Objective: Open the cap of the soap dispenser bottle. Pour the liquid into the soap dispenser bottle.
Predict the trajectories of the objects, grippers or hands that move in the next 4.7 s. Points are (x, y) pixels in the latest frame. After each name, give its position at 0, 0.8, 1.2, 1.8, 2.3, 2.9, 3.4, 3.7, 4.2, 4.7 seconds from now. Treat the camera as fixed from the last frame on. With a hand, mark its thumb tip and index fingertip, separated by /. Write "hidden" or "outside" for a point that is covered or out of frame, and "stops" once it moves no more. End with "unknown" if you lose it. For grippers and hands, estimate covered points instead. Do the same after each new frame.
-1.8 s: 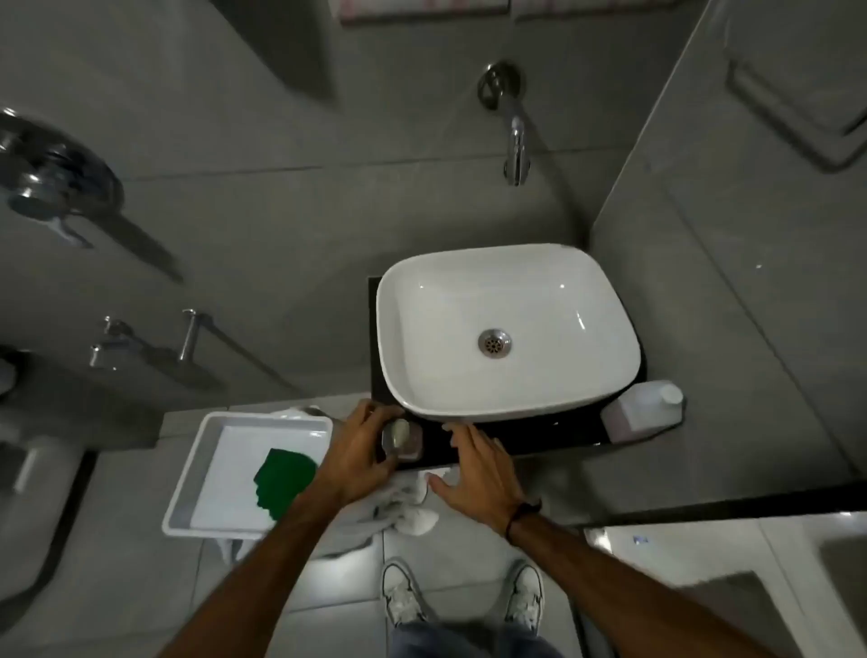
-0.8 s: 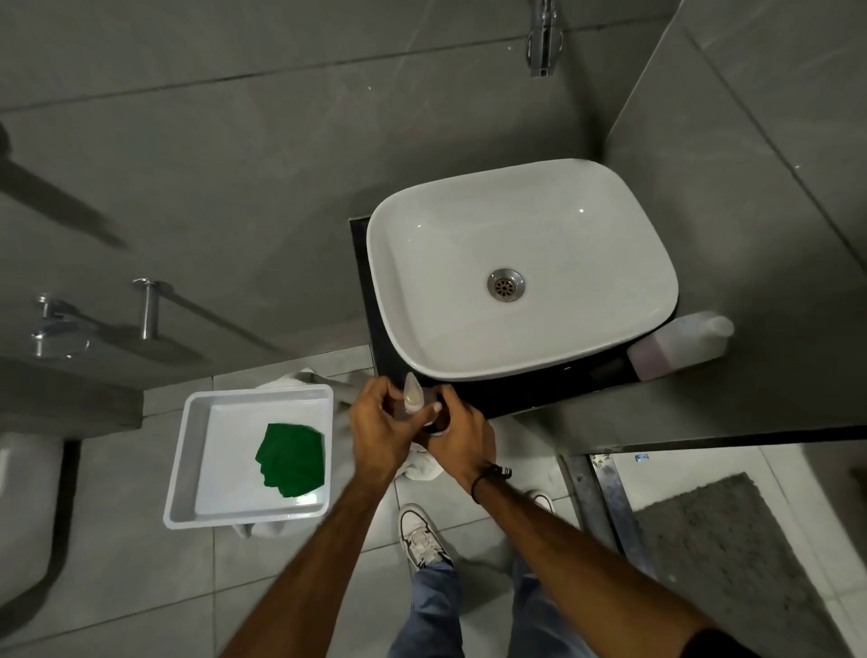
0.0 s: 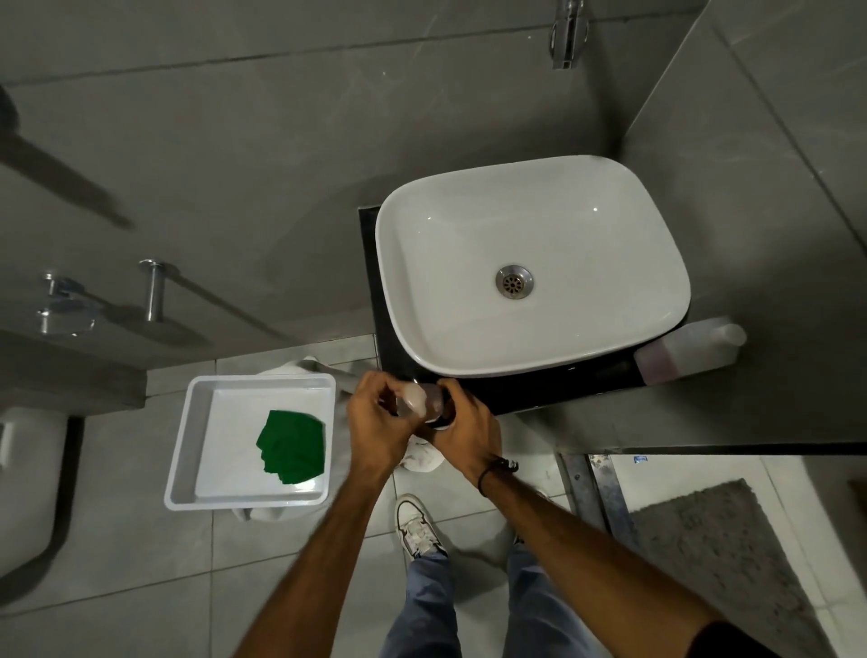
white pump cap with tube: (412, 399) (445, 406) (515, 395) (520, 383) stops
white plastic soap refill bottle: (688, 350) (688, 350) (688, 350) (690, 350) (686, 411) (679, 419) (670, 425) (670, 433) (671, 440) (696, 469)
small round white screw cap: (732, 335) (732, 335) (732, 335) (730, 334) (728, 363) (725, 406) (704, 412) (695, 416) (689, 405) (628, 368)
left hand: (430, 404)/(412, 391) (461, 409)/(443, 400) (531, 398)/(510, 395) (528, 402)/(496, 392) (721, 396)/(703, 373) (729, 419)/(676, 406) (697, 436)/(694, 390) (708, 419)/(668, 407) (693, 415)/(682, 395) (624, 385)/(627, 366)
right hand: (406, 425)/(433, 381) (457, 457)/(477, 419) (616, 443)/(642, 423) (663, 375)/(712, 358) (671, 441)/(694, 401) (668, 452)/(703, 423) (663, 460)/(694, 426) (663, 467)/(688, 431) (664, 477)/(692, 439) (687, 498)/(718, 468)

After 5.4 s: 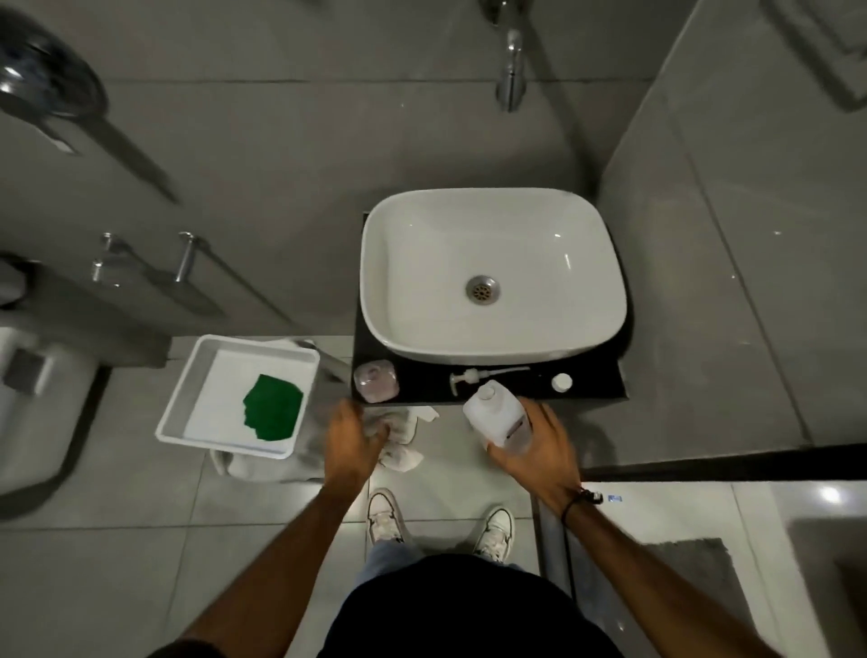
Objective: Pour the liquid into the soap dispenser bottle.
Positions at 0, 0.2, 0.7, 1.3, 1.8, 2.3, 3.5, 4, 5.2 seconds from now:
white plastic soap refill bottle: (499, 417) (466, 405) (426, 386) (411, 380) (412, 372) (412, 369) (413, 366) (415, 370) (578, 433)
left hand: (388, 429)/(363, 415) (393, 397)/(369, 358) (385, 388)/(369, 356) (375, 380)/(370, 349) (374, 379)/(372, 349) (372, 379)/(371, 352) (371, 379)/(372, 351) (374, 379)/(377, 351) (495, 421)/(497, 407)
right hand: (488, 450)/(508, 408) (459, 437)/(475, 386) (421, 417)/(428, 366) (403, 417)/(415, 366) (409, 411)/(419, 357) (411, 408)/(417, 350) (414, 404)/(418, 349) (414, 401)/(418, 348) (559, 456)/(596, 420)

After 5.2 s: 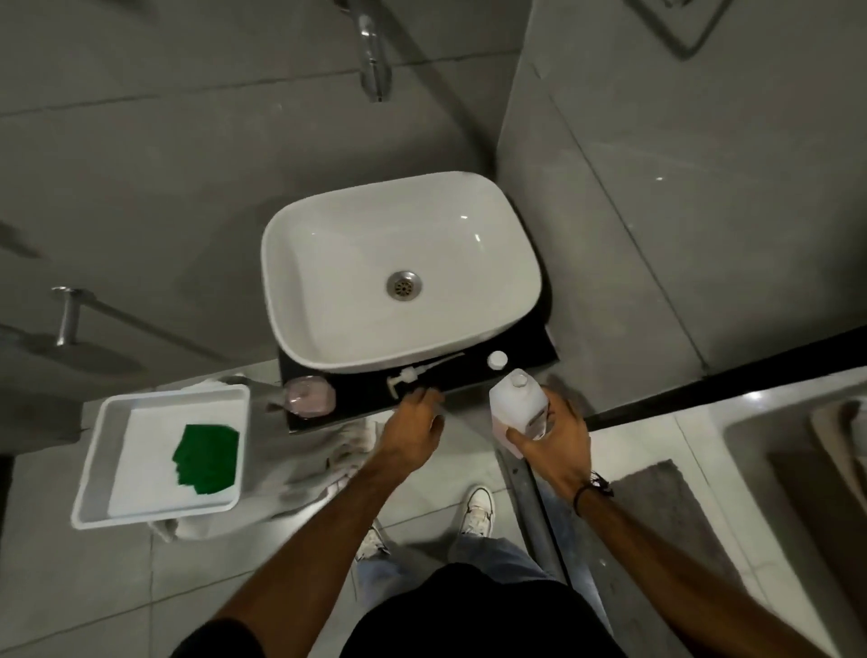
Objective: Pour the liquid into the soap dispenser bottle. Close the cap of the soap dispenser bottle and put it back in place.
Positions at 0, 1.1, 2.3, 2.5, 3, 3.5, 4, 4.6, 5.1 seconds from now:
small clear soap dispenser bottle: (309, 396) (309, 396) (309, 396) (309, 396) (309, 396) (309, 396) (318, 398) (319, 418) (323, 424)
white pump cap with tube: (406, 374) (406, 374) (420, 373) (422, 372) (362, 401) (220, 383) (295, 391) (280, 410) (288, 418)
white plastic soap refill bottle: (519, 407) (536, 404) (545, 370) (543, 349) (534, 340) stops
small round white screw cap: (497, 360) (528, 386) (567, 350) (561, 335) (551, 322) stops
left hand: (438, 416)/(439, 401) (527, 404)/(542, 370) (420, 412)/(422, 379) (409, 412)/(419, 381) (375, 410)/(363, 395) (243, 394)/(213, 367) (299, 389)/(293, 369) (287, 415)/(283, 391) (285, 438)/(302, 403)
right hand: (505, 435)/(532, 392) (536, 434)/(548, 386) (531, 391)/(567, 371) (518, 366)/(565, 355) (497, 405)/(536, 383) (359, 437)/(378, 408) (286, 421)/(323, 387) (299, 450)/(321, 392) (302, 458)/(325, 398)

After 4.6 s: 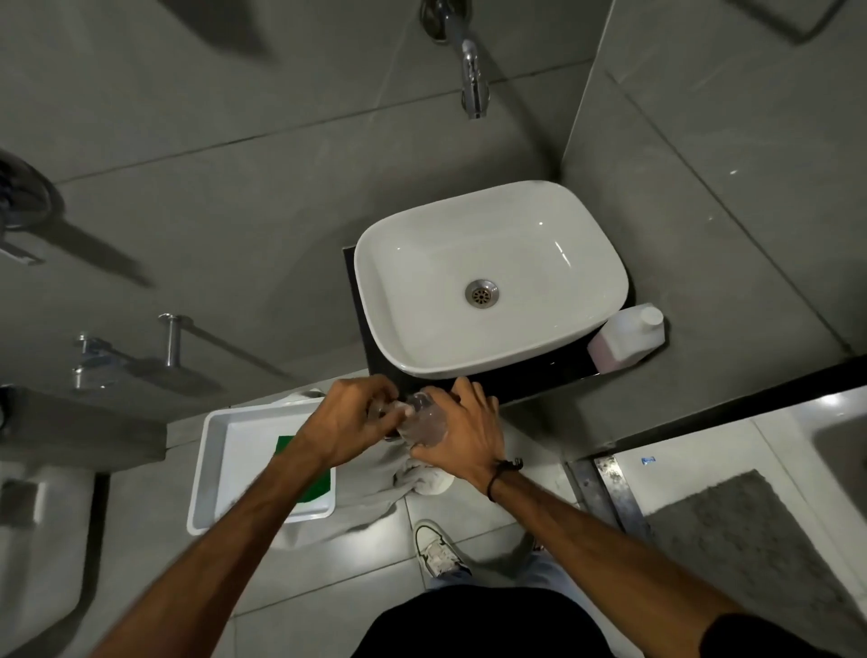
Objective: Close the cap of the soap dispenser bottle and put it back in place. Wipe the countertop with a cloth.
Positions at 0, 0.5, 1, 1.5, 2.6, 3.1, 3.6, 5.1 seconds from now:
small clear soap dispenser bottle: (424, 421) (429, 426) (426, 432) (427, 434) (433, 435) (423, 432) (407, 412) (403, 404)
white pump cap with tube: (397, 411) (406, 419) (405, 424) (404, 428) (409, 430) (400, 421) (396, 410) (397, 393)
white plastic soap refill bottle: (626, 339) (626, 339) (626, 339) (626, 339) (626, 339) (626, 339) (626, 339) (541, 408)
small round white screw cap: (652, 317) (652, 317) (652, 317) (652, 317) (652, 317) (652, 317) (652, 317) (539, 399)
left hand: (406, 415)/(399, 393) (404, 437)/(417, 404) (411, 426)/(403, 410) (410, 426)/(406, 415) (394, 430)/(402, 419) (393, 423)/(403, 405) (400, 428)/(396, 393) (586, 428)/(536, 402)
right hand: (412, 450)/(426, 395) (417, 458)/(430, 401) (415, 463)/(428, 408) (412, 469)/(426, 412) (419, 473)/(433, 412) (409, 465)/(426, 417) (397, 436)/(419, 393) (560, 445)/(558, 403)

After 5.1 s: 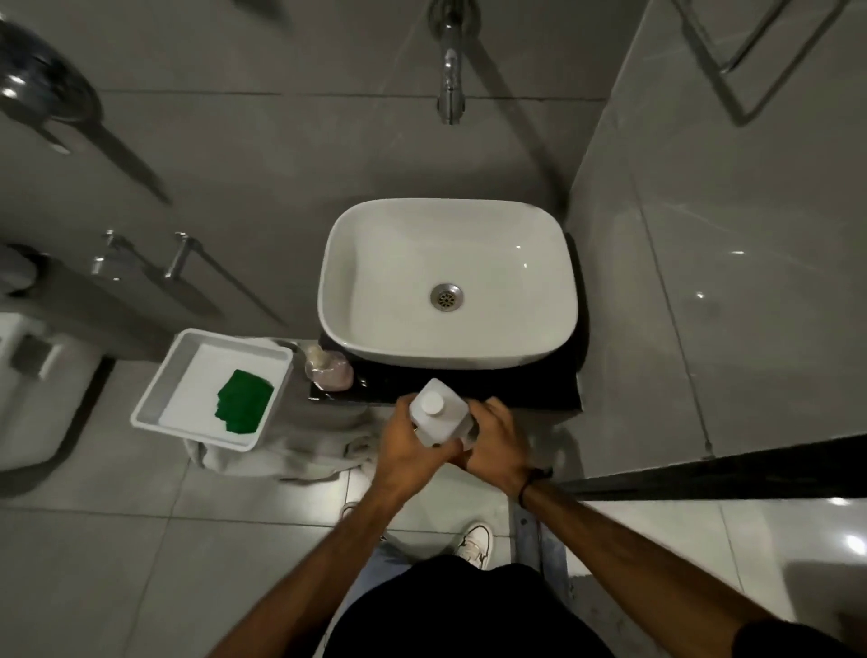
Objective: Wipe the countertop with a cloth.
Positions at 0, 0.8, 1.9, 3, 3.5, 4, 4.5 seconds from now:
small clear soap dispenser bottle: (331, 372) (331, 372) (331, 372) (331, 368) (313, 373) (238, 367) (276, 363)
white pump cap with tube: (316, 357) (316, 357) (316, 357) (316, 356) (289, 365) (206, 358) (251, 352)
white plastic soap refill bottle: (442, 415) (162, 382) (178, 380) stops
small round white screw cap: (432, 403) (138, 371) (153, 367) stops
green cloth: (244, 402) (244, 402) (246, 397) (562, 374) (509, 395) (343, 372) (388, 389)
left hand: (461, 444)/(429, 405) (183, 385)/(144, 387) (241, 390)/(234, 398) (337, 386)/(332, 355) (326, 383)/(298, 363) (250, 374)/(219, 358) (288, 378)/(263, 354)
right hand: (439, 454)/(459, 417) (322, 439)/(371, 377) (340, 441)/(371, 384) (559, 393)/(567, 374) (492, 422)/(504, 380) (325, 407)/(330, 363) (403, 415)/(374, 380)

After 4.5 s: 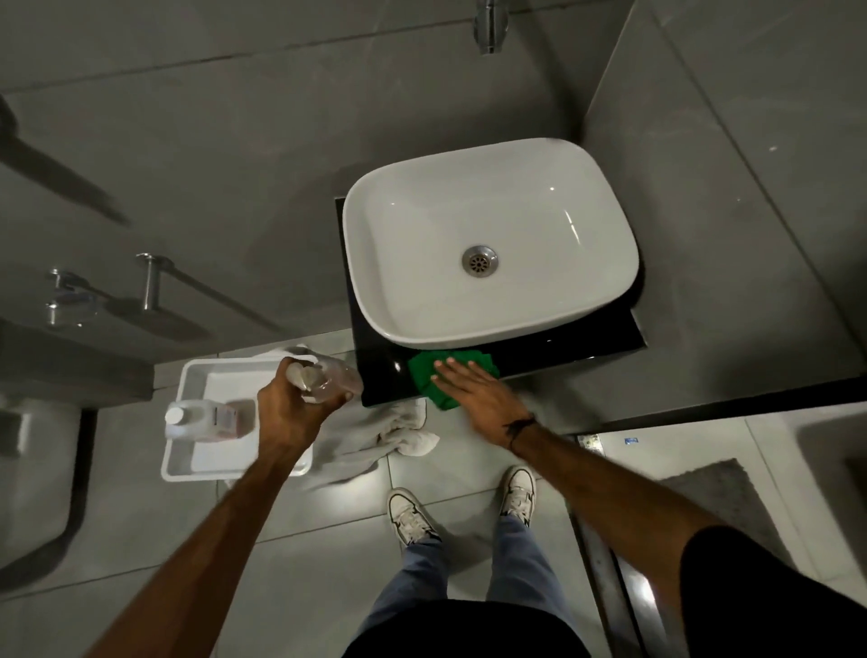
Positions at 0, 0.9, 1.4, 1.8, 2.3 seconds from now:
small clear soap dispenser bottle: (332, 380) (349, 376) (334, 366) (383, 371) (377, 372)
white pump cap with tube: (305, 376) (324, 375) (304, 363) (374, 360) (377, 358)
green cloth: (451, 374) (546, 358) (400, 385) (432, 465) (354, 456)
left hand: (352, 393)/(315, 374) (367, 388)/(334, 369) (352, 384)/(318, 360) (392, 386)/(368, 357) (348, 454)/(336, 441)
right hand: (477, 398)/(436, 370) (543, 395)/(534, 349) (395, 423)/(369, 396) (444, 460)/(418, 435) (361, 454)/(357, 434)

